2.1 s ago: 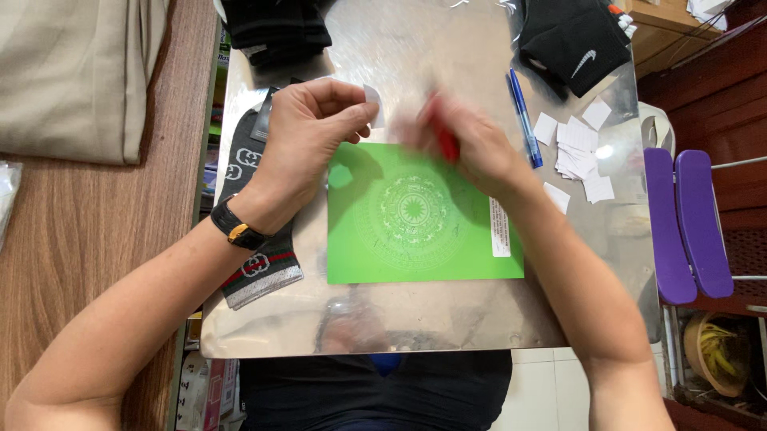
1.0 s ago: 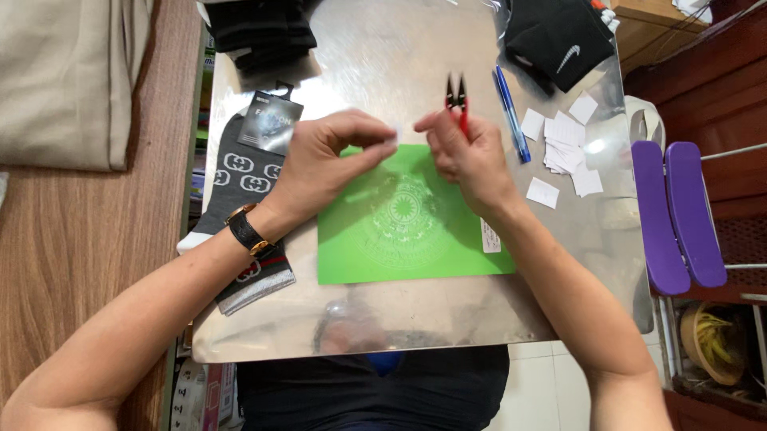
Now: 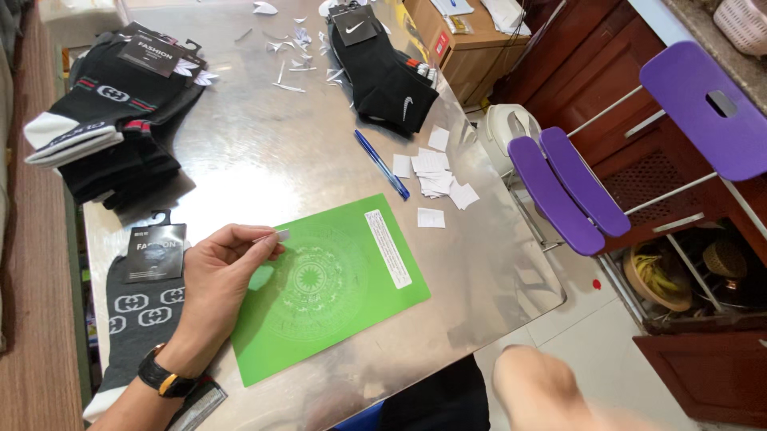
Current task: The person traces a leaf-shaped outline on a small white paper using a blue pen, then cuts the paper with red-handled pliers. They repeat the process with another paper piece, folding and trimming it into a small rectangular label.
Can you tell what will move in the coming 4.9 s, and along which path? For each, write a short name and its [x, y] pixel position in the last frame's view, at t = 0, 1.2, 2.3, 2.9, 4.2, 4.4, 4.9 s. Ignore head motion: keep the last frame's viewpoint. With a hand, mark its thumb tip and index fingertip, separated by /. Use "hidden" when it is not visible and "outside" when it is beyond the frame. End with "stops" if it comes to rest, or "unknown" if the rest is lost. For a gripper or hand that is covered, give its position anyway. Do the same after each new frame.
small white paper piece: [282, 236] [279, 237] [280, 218] [263, 209] [270, 209] stops
red-handled snips: hidden [595, 354] [321, 199] [311, 224] [313, 224] [314, 224] [313, 218]
left hand: [269, 241]/[274, 234] [270, 236]/[274, 231] [282, 233]/[285, 224] [256, 217]/[268, 215] [266, 216]/[279, 215] stops
right hand: [625, 413]/[577, 409] [554, 299]/[488, 296] [300, 214]/[303, 220] [314, 211]/[296, 236] [316, 214]/[307, 242] [316, 213]/[307, 242] [314, 212]/[317, 240]

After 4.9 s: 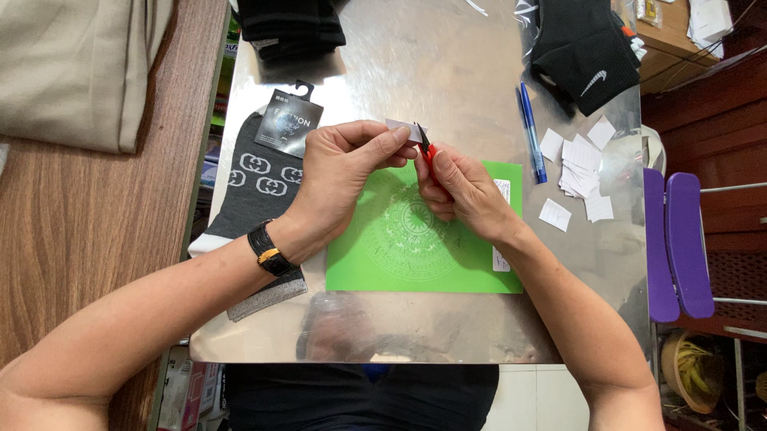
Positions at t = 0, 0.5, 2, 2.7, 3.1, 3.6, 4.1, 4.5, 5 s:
small white paper piece: [404, 131] [404, 135] [425, 207] [391, 184] [391, 187] [387, 182] [399, 197] [401, 207] [400, 208]
red-handled snips: [430, 158] [428, 153] [426, 82] [453, 98] stops
blue ballpoint pen: [531, 132] [531, 132] [531, 132] [531, 132] [531, 132] [531, 132] [531, 132] [528, 126] [542, 105]
left hand: [398, 133]/[408, 137] [399, 137]/[407, 140] [424, 209]/[415, 211] [390, 191]/[381, 183] [385, 199]/[383, 191] [381, 191]/[381, 185] [387, 203]/[392, 193] [374, 212]/[392, 203] [384, 258]/[387, 210]
right hand: [443, 154]/[426, 183] [443, 154]/[430, 184] [432, 27]/[411, 51] [391, 194]/[396, 182] [392, 195]/[389, 188] [400, 190]/[388, 180] [438, 157]/[435, 156] [512, 111]/[528, 119] [522, 92]/[540, 73]

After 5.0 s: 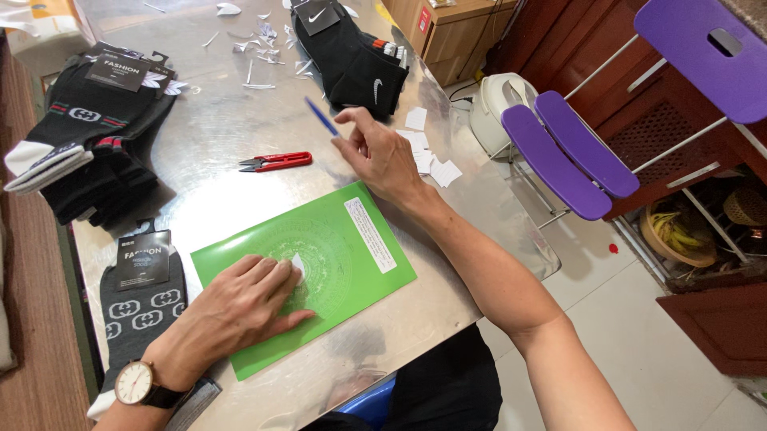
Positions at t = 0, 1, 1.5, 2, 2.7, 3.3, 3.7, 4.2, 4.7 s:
blue ballpoint pen: [334, 132] [335, 132] [339, 141] [336, 158] [351, 190] [377, 225] stops
left hand: [309, 314]/[290, 273] outside/[340, 398] [344, 409]/[346, 373] [307, 343]/[294, 273] [334, 338]/[306, 272] [345, 341]/[317, 285] stops
right hand: [320, 129]/[326, 108] [332, 126]/[318, 122] [327, 143]/[325, 123] [323, 153]/[313, 149] [324, 222]/[329, 214] [340, 250]/[346, 235] [338, 253]/[345, 238] [339, 252]/[345, 238] [338, 244]/[349, 231]

